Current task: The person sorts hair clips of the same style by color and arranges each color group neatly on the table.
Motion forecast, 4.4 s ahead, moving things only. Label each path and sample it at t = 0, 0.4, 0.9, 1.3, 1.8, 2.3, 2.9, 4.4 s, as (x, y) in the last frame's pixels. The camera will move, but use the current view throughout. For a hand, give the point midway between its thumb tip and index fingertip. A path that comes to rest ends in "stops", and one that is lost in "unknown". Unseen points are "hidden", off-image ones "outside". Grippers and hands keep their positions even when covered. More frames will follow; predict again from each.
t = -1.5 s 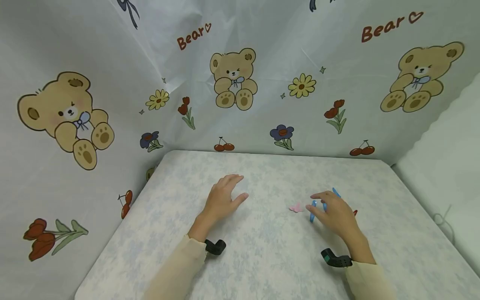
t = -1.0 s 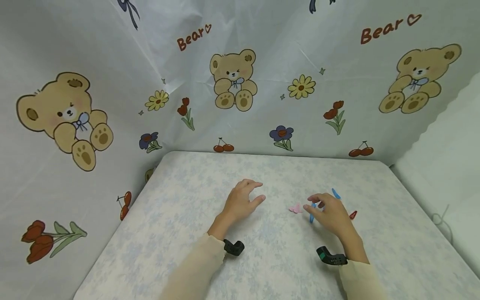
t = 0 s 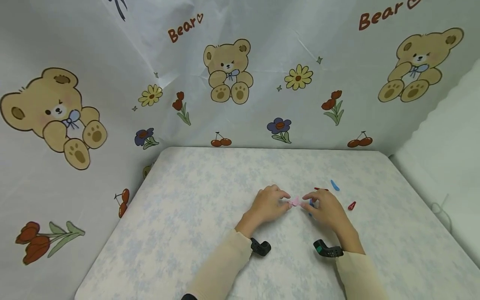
pink hair clip: (293, 203) (293, 203) (294, 204) (296, 203) (296, 204) (297, 202) (297, 201) (243, 172)
pink hair clip: (298, 201) (298, 201) (298, 201) (299, 201) (300, 202) (301, 201) (298, 204) (277, 195)
left hand: (294, 203) (296, 204) (298, 205) (299, 204) (299, 203) (302, 203) (299, 200) (248, 176)
right hand: (306, 204) (305, 207) (303, 207) (304, 206) (304, 206) (305, 206) (304, 205) (285, 197)

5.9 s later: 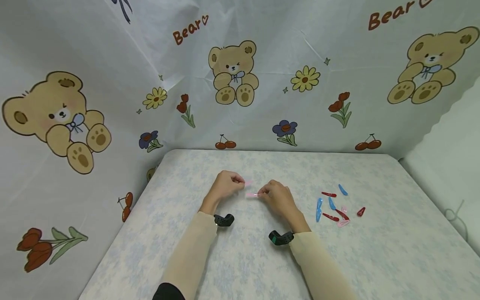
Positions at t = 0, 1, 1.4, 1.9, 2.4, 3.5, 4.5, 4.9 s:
right hand: (262, 196) (259, 195) (259, 195) (259, 195) (259, 195) (301, 196) (351, 211) (354, 218)

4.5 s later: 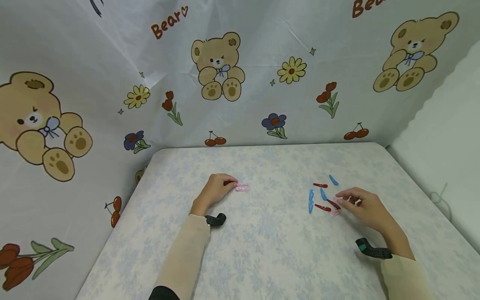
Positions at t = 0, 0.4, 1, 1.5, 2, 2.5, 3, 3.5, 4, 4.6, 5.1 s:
pink hair clip: (335, 212) (335, 212) (335, 212) (335, 213) (334, 211) (334, 210) (335, 208) (334, 203) (316, 195) (287, 184) (263, 186)
right hand: (341, 201) (344, 208) (344, 212) (343, 213) (343, 212) (341, 210) (343, 207) (342, 204) (324, 198) (296, 186) (271, 187)

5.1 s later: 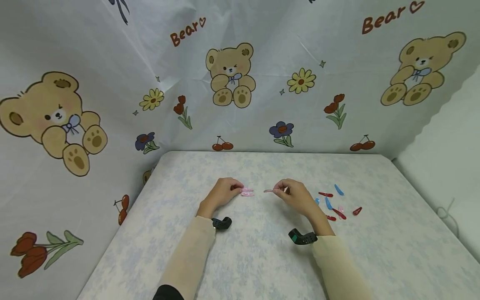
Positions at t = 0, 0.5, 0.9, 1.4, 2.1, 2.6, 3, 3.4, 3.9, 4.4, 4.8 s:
pink hair clip: (269, 191) (255, 194) (250, 191) (248, 193) (246, 199) stops
right hand: (278, 193) (263, 196) (258, 194) (255, 197) (254, 200) (254, 200) (255, 199) (254, 198) (259, 186) (276, 175) (293, 175)

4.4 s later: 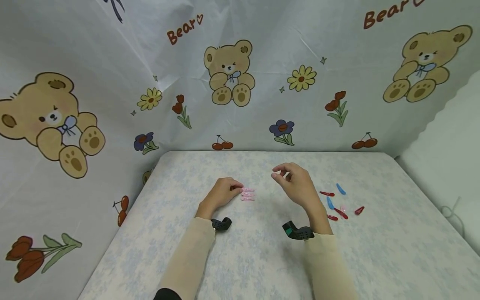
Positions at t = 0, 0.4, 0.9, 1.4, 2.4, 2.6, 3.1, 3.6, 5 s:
right hand: (276, 175) (293, 175) (321, 183) (344, 188) (350, 203) (351, 208) (347, 210) (348, 212) (355, 205)

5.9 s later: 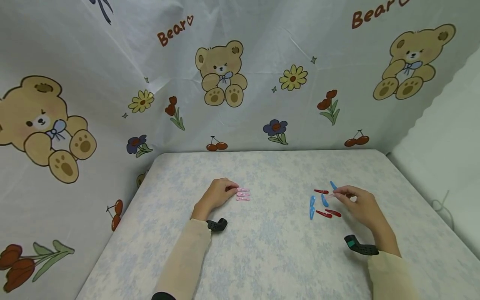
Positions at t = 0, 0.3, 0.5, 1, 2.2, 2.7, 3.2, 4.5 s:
pink hair clip: (330, 195) (320, 191) (310, 188) (286, 185) (250, 192) (244, 194) (242, 198) (243, 204)
right hand: (339, 195) (330, 190) (319, 188) (295, 182) (258, 191) (253, 196) (252, 199) (251, 201)

